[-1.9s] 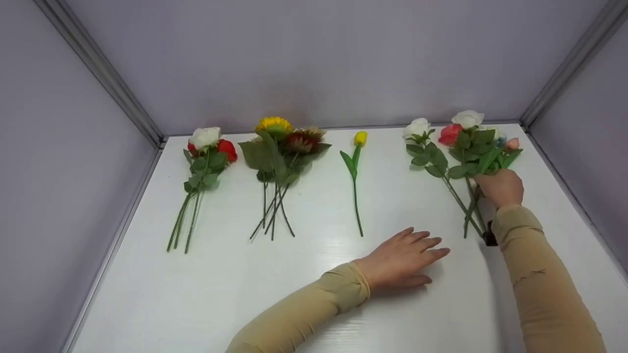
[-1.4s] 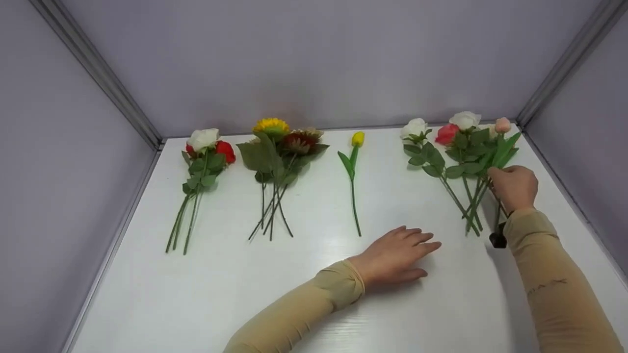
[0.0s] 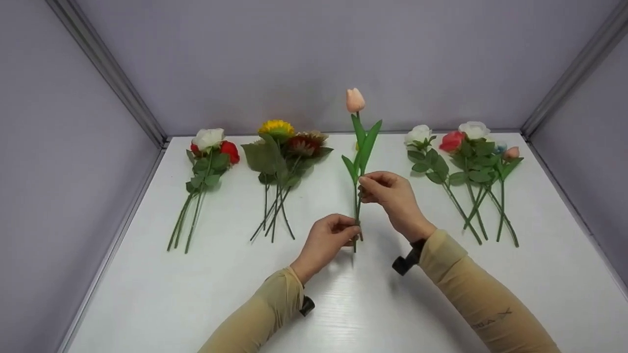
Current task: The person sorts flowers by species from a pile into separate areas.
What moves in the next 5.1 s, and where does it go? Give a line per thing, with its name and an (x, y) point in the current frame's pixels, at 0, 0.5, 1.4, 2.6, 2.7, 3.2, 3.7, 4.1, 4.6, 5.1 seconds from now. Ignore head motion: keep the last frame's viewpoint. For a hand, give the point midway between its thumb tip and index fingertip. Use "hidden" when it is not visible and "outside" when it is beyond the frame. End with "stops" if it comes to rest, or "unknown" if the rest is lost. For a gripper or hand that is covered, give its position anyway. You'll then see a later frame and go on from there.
pink tulip: (360, 169) (359, 170) (367, 180) (371, 184) stops
cream white tulip: hidden hidden hidden hidden hidden hidden hidden hidden (505, 180) (426, 176)
left hand: (360, 224) (358, 225) (355, 212) (373, 207) (385, 212) (444, 256) (451, 273) unknown
right hand: (361, 179) (359, 187) (385, 175) (415, 184) (428, 182) (482, 190) (475, 193) (480, 189) (497, 183) (425, 182)

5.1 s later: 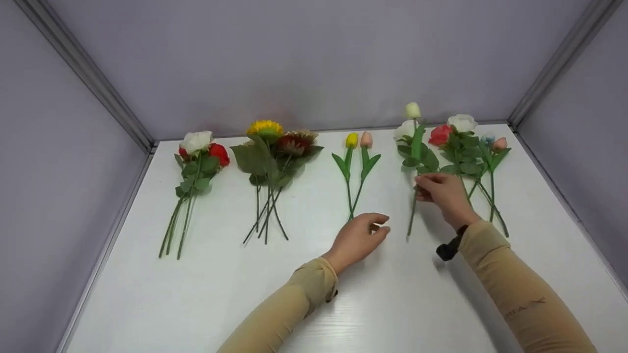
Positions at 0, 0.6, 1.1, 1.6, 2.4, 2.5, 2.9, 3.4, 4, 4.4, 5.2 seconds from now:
cream white tulip: (416, 171) (358, 168) (357, 173) (361, 174) (364, 176) (363, 177) (364, 183) stops
left hand: (389, 222) (361, 221) (360, 228) (360, 229) (359, 208) stops
right hand: (415, 177) (359, 183) (359, 186) (360, 187) (368, 177) (367, 179) (366, 184) (381, 177) (455, 169) (462, 178) (461, 177)

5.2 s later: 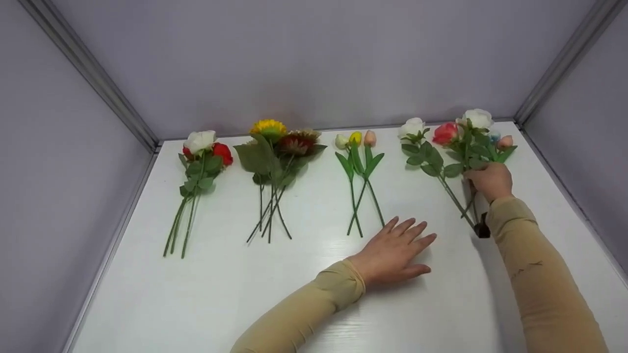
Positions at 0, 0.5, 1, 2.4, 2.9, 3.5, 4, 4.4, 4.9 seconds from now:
large white rose: (468, 160) (449, 150) (389, 157) (269, 167) (165, 185) (177, 189) stops
right hand: (466, 175) (439, 162) (379, 178) (307, 206) (282, 224) (285, 227) (286, 228) (287, 229) (296, 221)

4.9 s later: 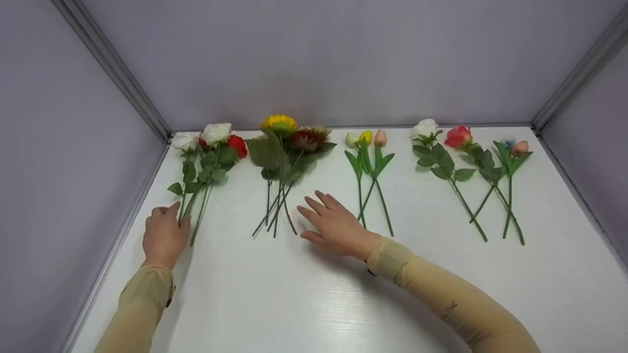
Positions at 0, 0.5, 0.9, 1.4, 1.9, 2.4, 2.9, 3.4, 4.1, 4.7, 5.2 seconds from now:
white rose: (447, 174) (447, 174) (447, 174) (447, 174) (445, 175) (431, 168) (383, 163) (369, 167) (368, 171) (247, 153) (183, 171)
left hand: (188, 207) (304, 208) (400, 239) (456, 261) (452, 261) (420, 228) (382, 227) (368, 230) (362, 228) (246, 208) (181, 218)
right hand: (302, 218) (388, 175) (457, 176) (458, 190) (455, 190) (432, 179) (384, 184) (366, 190) (362, 191) (309, 204) (269, 225)

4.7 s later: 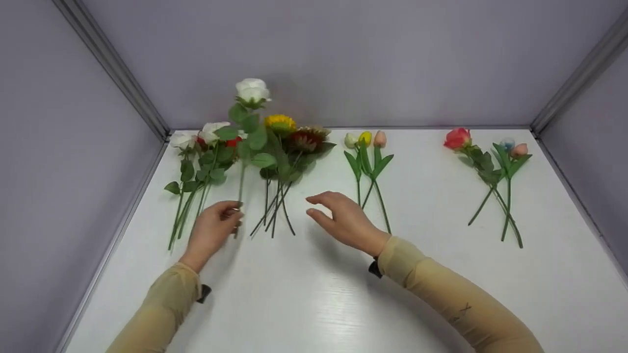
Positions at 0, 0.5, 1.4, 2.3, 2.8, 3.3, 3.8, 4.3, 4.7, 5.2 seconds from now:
white rose: (245, 153) (181, 170) (189, 176) stops
coral pink rose: (487, 174) (487, 174) (487, 174) (487, 174) (487, 174) (486, 175) (480, 173) (447, 167) (402, 168) (376, 172)
left hand: (244, 208) (178, 217) (187, 210) (381, 241) (447, 266) (448, 272) (444, 268) (421, 236) (390, 232) (375, 246)
right hand: (307, 204) (267, 225) (279, 227) (451, 174) (498, 188) (497, 196) (488, 191) (445, 179) (396, 186) (372, 194)

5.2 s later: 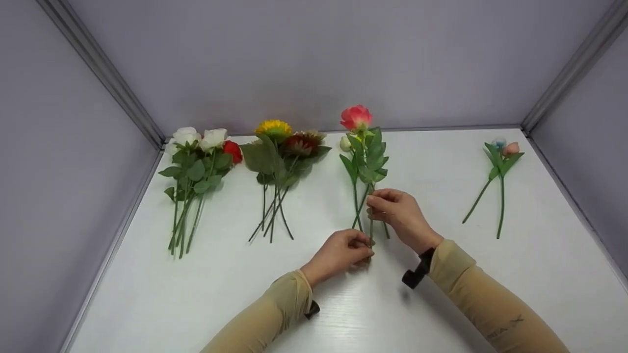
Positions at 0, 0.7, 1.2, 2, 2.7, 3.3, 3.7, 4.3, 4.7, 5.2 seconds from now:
coral pink rose: (371, 174) (365, 177) (287, 167) (189, 187) stops
left hand: (373, 247) (364, 236) (286, 219) (183, 227) (183, 222) (296, 221) (394, 255) (449, 266) (447, 267) (441, 262)
right hand: (369, 196) (360, 197) (322, 202) (260, 226) (269, 227) (351, 186) (460, 171) (506, 185) (501, 189) (495, 183)

